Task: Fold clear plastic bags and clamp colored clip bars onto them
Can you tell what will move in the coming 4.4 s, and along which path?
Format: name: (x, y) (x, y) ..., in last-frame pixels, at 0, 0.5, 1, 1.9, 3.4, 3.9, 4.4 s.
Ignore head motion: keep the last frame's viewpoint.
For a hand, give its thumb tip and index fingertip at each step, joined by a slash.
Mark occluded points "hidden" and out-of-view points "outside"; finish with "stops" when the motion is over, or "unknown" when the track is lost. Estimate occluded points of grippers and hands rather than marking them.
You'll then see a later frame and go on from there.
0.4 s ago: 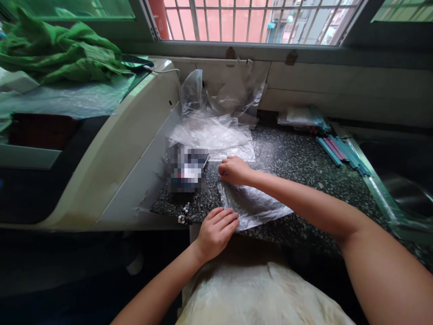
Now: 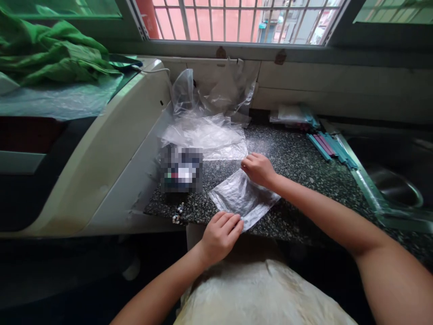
small clear plastic bag: (242, 199) (252, 206) (264, 220) (260, 198) (263, 191) (267, 176) (266, 176)
left hand: (239, 228)/(244, 224) (267, 262)/(268, 240) (236, 221)/(245, 217) (236, 199)/(233, 205) (267, 206)/(266, 197) (266, 168)/(261, 172) (267, 152)/(260, 158)
right hand: (241, 168)/(243, 171) (276, 224)/(268, 224) (288, 222)/(280, 222) (286, 205)/(291, 214) (288, 208)/(284, 210) (289, 171)/(290, 177) (286, 164)/(288, 169)

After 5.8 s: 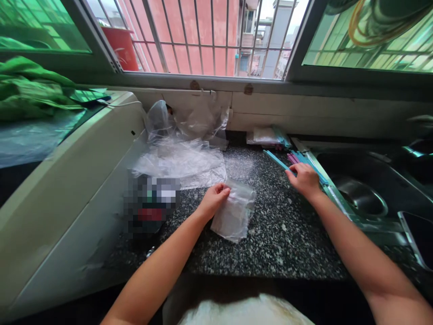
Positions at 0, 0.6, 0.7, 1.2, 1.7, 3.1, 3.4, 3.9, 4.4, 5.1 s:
teal clip bar: (279, 162) (237, 194) (237, 194) (239, 197) (239, 196) (260, 195) (257, 195) (268, 183) (257, 190) (254, 196)
left hand: (233, 190)/(229, 193) (233, 194)/(231, 197) (234, 196)/(232, 197) (228, 182)/(226, 197) (226, 182)/(225, 199) (217, 177)/(218, 183) (219, 178)/(221, 186) (231, 191)/(230, 191) stops
right hand: (286, 171)/(288, 172) (253, 204)/(252, 206) (253, 204)/(252, 207) (253, 205)/(254, 203) (253, 205)/(254, 205) (264, 196)/(265, 197) (258, 198)/(256, 196) (268, 187)/(268, 186) (259, 194)/(258, 193) (257, 199)/(256, 197)

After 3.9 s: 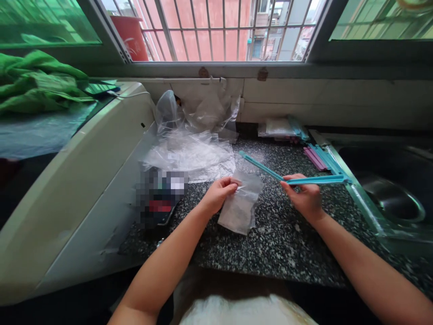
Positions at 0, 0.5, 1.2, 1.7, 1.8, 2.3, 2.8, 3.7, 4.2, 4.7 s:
small clear plastic bag: (240, 205) (242, 203) (241, 208) (246, 206) (246, 206) (245, 210) (244, 210) (246, 212) (247, 208) (260, 191)
teal clip bar: (283, 180) (270, 187) (266, 193) (258, 189) (255, 188) (250, 186) (248, 186) (250, 189) (251, 186) (265, 171)
right hand: (282, 183)/(282, 183) (271, 190)/(270, 190) (269, 196)/(268, 194) (278, 198)/(273, 193) (277, 198)/(271, 191) (272, 197)/(267, 192) (270, 197)/(264, 193) (267, 197)/(270, 201) (270, 196)/(272, 199) (282, 184)/(282, 187)

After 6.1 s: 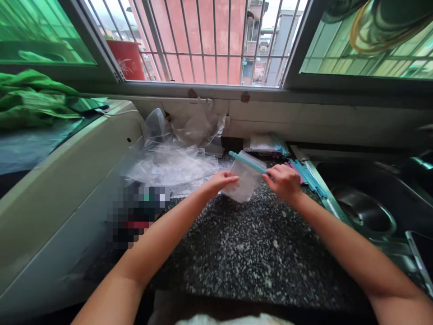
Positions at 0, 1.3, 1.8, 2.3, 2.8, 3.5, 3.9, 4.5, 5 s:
small clear plastic bag: (244, 179) (257, 143) stops
teal clip bar: (248, 163) (270, 143) stops
large clear bag with white label: (173, 169) (173, 169) (173, 169) (170, 169) (177, 168) (226, 194) (236, 255) (231, 269) (214, 286)
left hand: (242, 178)/(238, 179) (248, 165)/(249, 165) (179, 159)/(180, 159) (180, 164)/(185, 158) (179, 158)/(179, 153) (212, 180)/(211, 184) (199, 259)/(207, 259) (179, 273)/(189, 273) (174, 276)/(182, 276)
right hand: (263, 175)/(266, 174) (265, 172)/(268, 176) (217, 167)/(219, 169) (196, 165)/(199, 166) (211, 167)/(212, 170) (280, 216)/(275, 219) (280, 308)/(275, 305) (285, 235)/(274, 230) (293, 308)/(282, 309)

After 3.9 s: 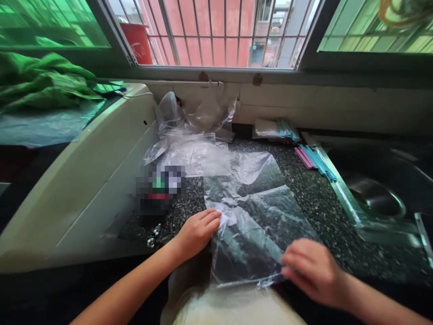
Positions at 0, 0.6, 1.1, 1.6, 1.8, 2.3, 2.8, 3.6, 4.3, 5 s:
large clear bag with white label: (250, 217) (245, 229) (231, 241) (233, 242) (235, 215) (245, 208) (250, 212) (249, 216) (245, 224) (247, 242)
left hand: (214, 225)/(220, 227) (196, 237)/(205, 237) (194, 237)/(199, 239) (193, 242)/(191, 246) (195, 230)/(195, 239) (202, 228)/(201, 225) (207, 231)/(210, 234) (201, 230)/(194, 238) (238, 247)/(244, 243) (213, 236)/(220, 233)
right hand: (287, 263)/(283, 262) (292, 212)/(281, 208) (298, 268)/(288, 268) (300, 239)/(298, 244) (289, 206)/(302, 221) (283, 196)/(292, 208) (302, 240)/(308, 248) (302, 264)/(296, 255) (290, 284)/(282, 285) (303, 283)/(290, 281)

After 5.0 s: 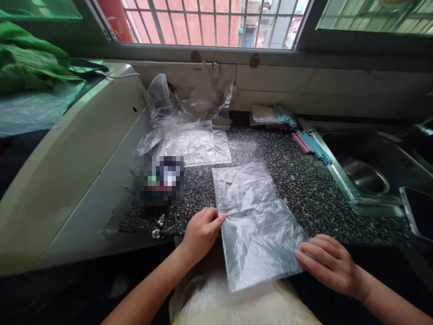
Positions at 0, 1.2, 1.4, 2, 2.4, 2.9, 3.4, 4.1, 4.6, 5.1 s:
large clear bag with white label: (256, 221) (250, 206) (248, 199) (245, 190) (243, 190) (243, 192) (244, 193) (251, 206) (253, 211) (247, 216)
left hand: (219, 221)/(226, 217) (208, 213)/(211, 221) (212, 206)/(210, 217) (214, 203)/(209, 217) (217, 202)/(212, 192) (218, 211)/(217, 202) (238, 217)/(241, 208) (244, 230)/(245, 225) (227, 230)/(216, 209) (238, 243)/(237, 227)
right hand: (306, 254)/(294, 254) (284, 216)/(288, 226) (282, 213)/(282, 218) (276, 199)/(278, 206) (278, 205)/(275, 203) (270, 215)/(267, 213) (271, 219)/(272, 222) (268, 191)/(272, 196) (233, 177)/(236, 180) (279, 230)/(274, 218)

